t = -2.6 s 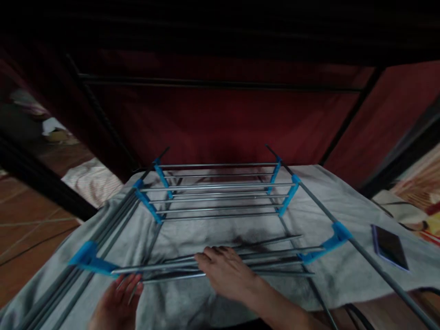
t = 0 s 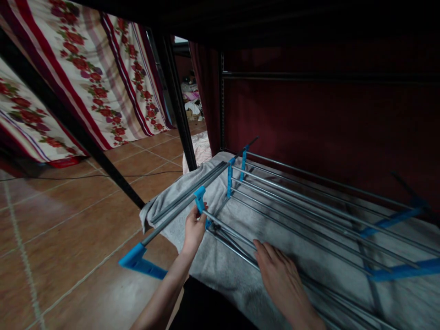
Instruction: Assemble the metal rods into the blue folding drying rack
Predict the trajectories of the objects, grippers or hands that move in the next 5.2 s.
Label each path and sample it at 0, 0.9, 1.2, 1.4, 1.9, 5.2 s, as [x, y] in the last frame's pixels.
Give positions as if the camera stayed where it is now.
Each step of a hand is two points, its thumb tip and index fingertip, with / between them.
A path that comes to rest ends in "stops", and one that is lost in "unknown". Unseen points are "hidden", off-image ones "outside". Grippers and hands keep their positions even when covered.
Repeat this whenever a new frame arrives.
blue and metal drying rack: [283, 220] [284, 221] [284, 220] [283, 219] [281, 219] [297, 215]
silver metal rod: [267, 252] [265, 252] [263, 250] [264, 250] [264, 251] [289, 258]
left hand: [208, 212]/[206, 205] [207, 211]/[206, 205] [204, 212]/[205, 204] [203, 213]/[206, 205] [204, 213]/[206, 206] [217, 195]/[211, 198]
right hand: [262, 259]/[254, 245] [262, 257]/[253, 242] [261, 255]/[252, 241] [261, 255]/[252, 243] [261, 256]/[253, 242] [266, 255]/[268, 243]

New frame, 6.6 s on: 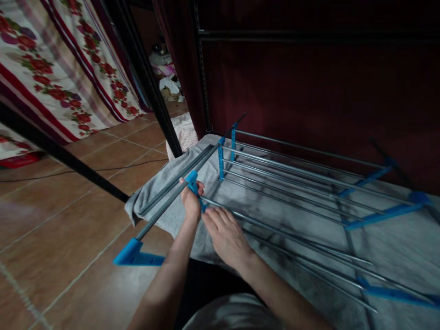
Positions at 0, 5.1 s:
silver metal rod: [268, 227] [315, 238]
right hand: [214, 228]/[204, 221] [340, 245]/[341, 245]

